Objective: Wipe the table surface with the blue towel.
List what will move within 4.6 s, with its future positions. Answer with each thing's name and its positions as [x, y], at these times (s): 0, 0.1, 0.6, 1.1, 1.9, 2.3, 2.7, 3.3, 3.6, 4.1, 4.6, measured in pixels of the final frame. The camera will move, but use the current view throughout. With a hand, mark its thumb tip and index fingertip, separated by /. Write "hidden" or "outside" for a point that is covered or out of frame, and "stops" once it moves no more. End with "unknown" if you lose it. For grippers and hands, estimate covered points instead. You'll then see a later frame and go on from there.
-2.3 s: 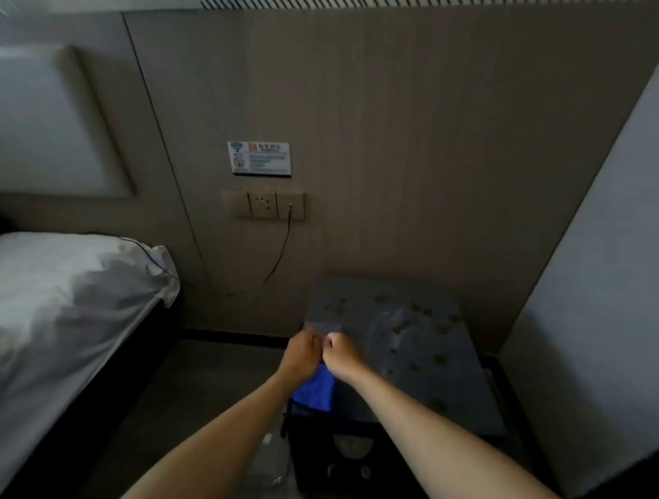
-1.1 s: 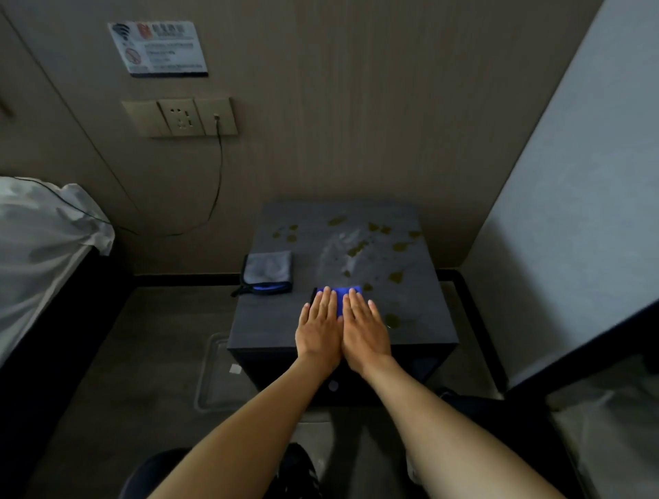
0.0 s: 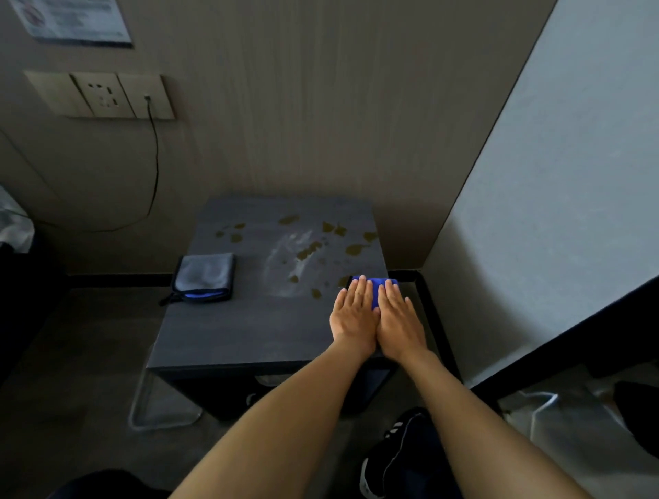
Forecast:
blue towel with dark gray back: [375, 293] [370, 288] [335, 272] [293, 273] [210, 272] [185, 267] [190, 249] [251, 235] [279, 235] [324, 233] [358, 229]
folded gray towel: [204, 276] [204, 276] [204, 276] [201, 269] [155, 239] [147, 239] [154, 233] [195, 247] [208, 250] [219, 257] [219, 257]
left hand: [374, 309]/[366, 278] [372, 302]/[362, 274] [331, 283]/[328, 259] [239, 283]/[216, 259] [153, 255]/[154, 256] [147, 253]/[149, 254] [155, 252]/[155, 237] [209, 259]/[208, 245] [237, 264]/[223, 249] [316, 249]/[317, 228] [354, 241]/[350, 223]
right hand: [381, 306]/[385, 282] [378, 300]/[382, 277] [337, 285]/[345, 261] [304, 290]/[306, 255] [210, 282]/[229, 256] [182, 278]/[204, 252] [190, 260]/[208, 236] [252, 245]/[268, 224] [281, 244]/[295, 224] [325, 244]/[335, 226] [359, 241]/[366, 224]

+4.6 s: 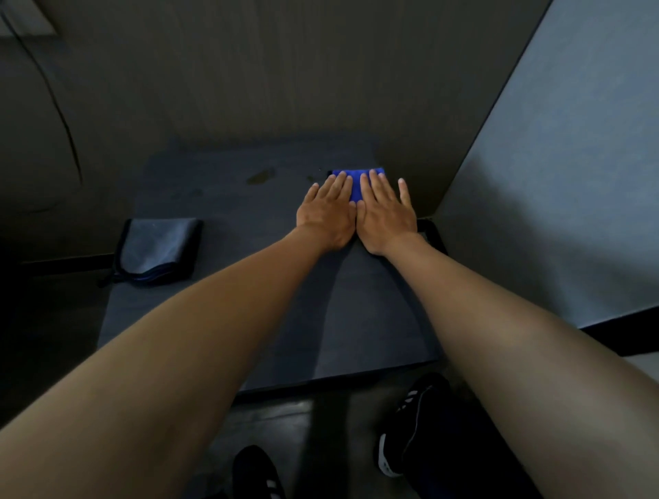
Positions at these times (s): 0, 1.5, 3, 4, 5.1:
blue towel with dark gray back: [356, 185] [213, 171] [214, 151] [343, 138] [369, 224]
left hand: [352, 202]/[344, 176] [210, 187]/[212, 185] [210, 167]/[211, 168] [340, 153]/[342, 145] [372, 263]/[367, 226]
right hand: [359, 200]/[367, 174] [218, 185]/[231, 159] [226, 171]/[229, 136] [351, 177]/[357, 129] [371, 251]/[386, 210]

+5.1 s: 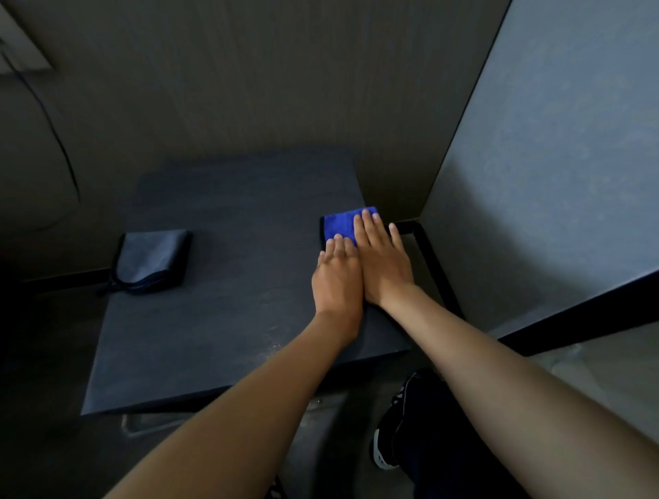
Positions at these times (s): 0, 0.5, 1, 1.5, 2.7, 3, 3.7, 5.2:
blue towel with dark gray back: [347, 226] [360, 277] [360, 306] [269, 320] [96, 343] [155, 326] [309, 270] [189, 270]
folded gray towel: [150, 259] [150, 259] [150, 259] [150, 259] [150, 259] [150, 259] [150, 259] [136, 251]
left hand: [351, 262]/[345, 228] [366, 324]/[358, 283] [362, 353]/[357, 319] [268, 352]/[269, 327] [84, 380]/[100, 385] [146, 357]/[158, 362] [302, 296]/[309, 282] [118, 266]/[113, 268]
right hand: [350, 251]/[363, 213] [364, 305]/[378, 261] [367, 342]/[379, 290] [277, 354]/[287, 298] [110, 363]/[117, 316] [172, 354]/[176, 302] [316, 312]/[325, 254] [193, 283]/[206, 247]

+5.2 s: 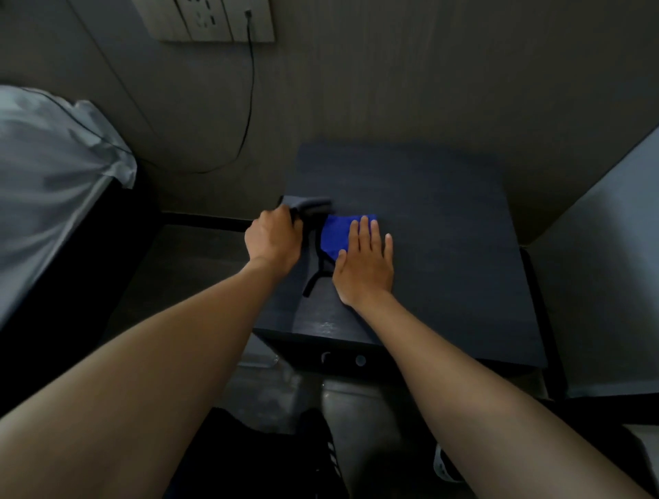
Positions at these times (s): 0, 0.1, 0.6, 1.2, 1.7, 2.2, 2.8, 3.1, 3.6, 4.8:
blue towel with dark gray back: [343, 236] [329, 235] [288, 221] [329, 174] [356, 168] [435, 170] [478, 162] [481, 163] [487, 227] [473, 335]
folded gray towel: [306, 208] [293, 191] [274, 178] [303, 194] [305, 197] [302, 207] stops
left hand: [296, 217]/[287, 217] [281, 205]/[274, 209] [257, 191]/[256, 195] [297, 205]/[299, 191] [333, 207]/[317, 194] [410, 197]/[403, 185] [471, 183]/[470, 159] [469, 186]/[471, 159] [470, 261]/[478, 222] [456, 375]/[452, 345]
right hand: [345, 248]/[361, 219] [330, 248]/[346, 219] [283, 236]/[299, 209] [336, 188]/[345, 167] [361, 175]/[371, 156] [439, 178]/[452, 159] [477, 175]/[488, 156] [481, 177]/[492, 158] [487, 244]/[500, 220] [458, 376]/[482, 314]

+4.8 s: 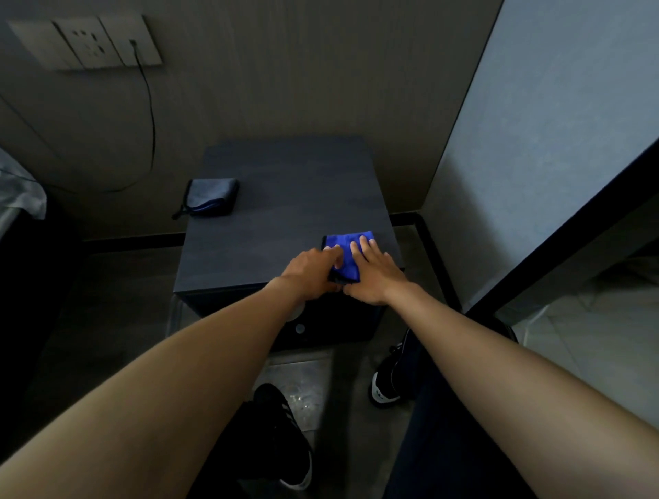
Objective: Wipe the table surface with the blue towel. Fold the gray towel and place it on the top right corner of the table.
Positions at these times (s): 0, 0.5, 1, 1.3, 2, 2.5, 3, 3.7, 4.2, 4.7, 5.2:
blue towel with dark gray back: [348, 254] [345, 258] [298, 240] [279, 235] [298, 236] [295, 210] [309, 210] [303, 211] [304, 203] [279, 208] [276, 210]
left hand: [340, 284]/[336, 265] [330, 236]/[326, 235] [300, 184]/[294, 187] [291, 178]/[285, 181] [246, 237]/[238, 242] [261, 188]/[298, 230] [258, 213]/[261, 212] [244, 232]/[237, 192] [242, 189]/[236, 198] [295, 145]/[298, 147] [265, 141]/[247, 157]
right hand: [342, 285]/[354, 241] [344, 263]/[349, 245] [342, 225]/[337, 230] [291, 225]/[301, 226] [319, 183]/[320, 187] [321, 160]/[301, 167] [346, 153]/[332, 155] [362, 176]/[361, 172] [371, 172]/[375, 191] [319, 207]/[310, 176] [277, 214]/[276, 209]

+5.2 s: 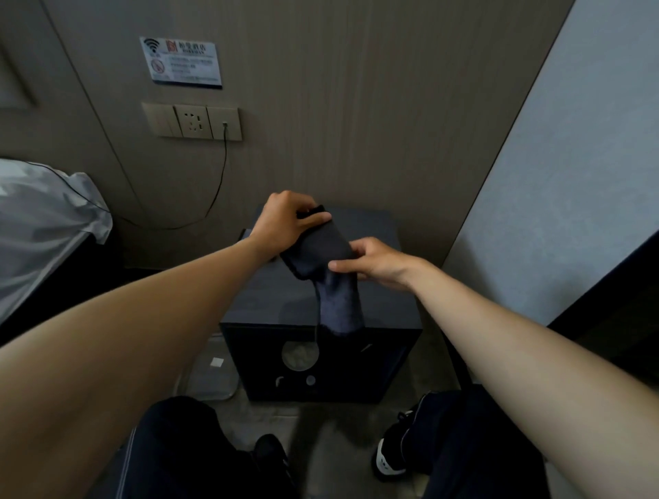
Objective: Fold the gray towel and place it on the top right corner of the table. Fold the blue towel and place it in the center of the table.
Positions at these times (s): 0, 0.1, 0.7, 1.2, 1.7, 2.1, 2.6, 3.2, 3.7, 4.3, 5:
blue towel with dark gray back: [327, 264] [327, 267] [342, 267] [335, 265] [339, 264] [356, 255] [374, 238] [376, 222] [378, 219] stops
left hand: [328, 212]/[311, 222] [320, 215]/[306, 220] [334, 245]/[317, 234] [323, 251]/[319, 240] [326, 245]/[320, 246] [347, 249]/[335, 237] [364, 236]/[353, 223] [365, 222]/[360, 206] [367, 214]/[370, 208] [355, 217]/[354, 216] [277, 251]/[271, 240]
right hand: [329, 267]/[327, 264] [330, 256]/[324, 250] [351, 244]/[344, 238] [356, 255]/[357, 228] [362, 241]/[361, 246] [373, 233]/[373, 236] [386, 233]/[390, 222] [389, 220]/[392, 211] [389, 211]/[391, 211] [357, 209]/[360, 212] [275, 230]/[274, 237]

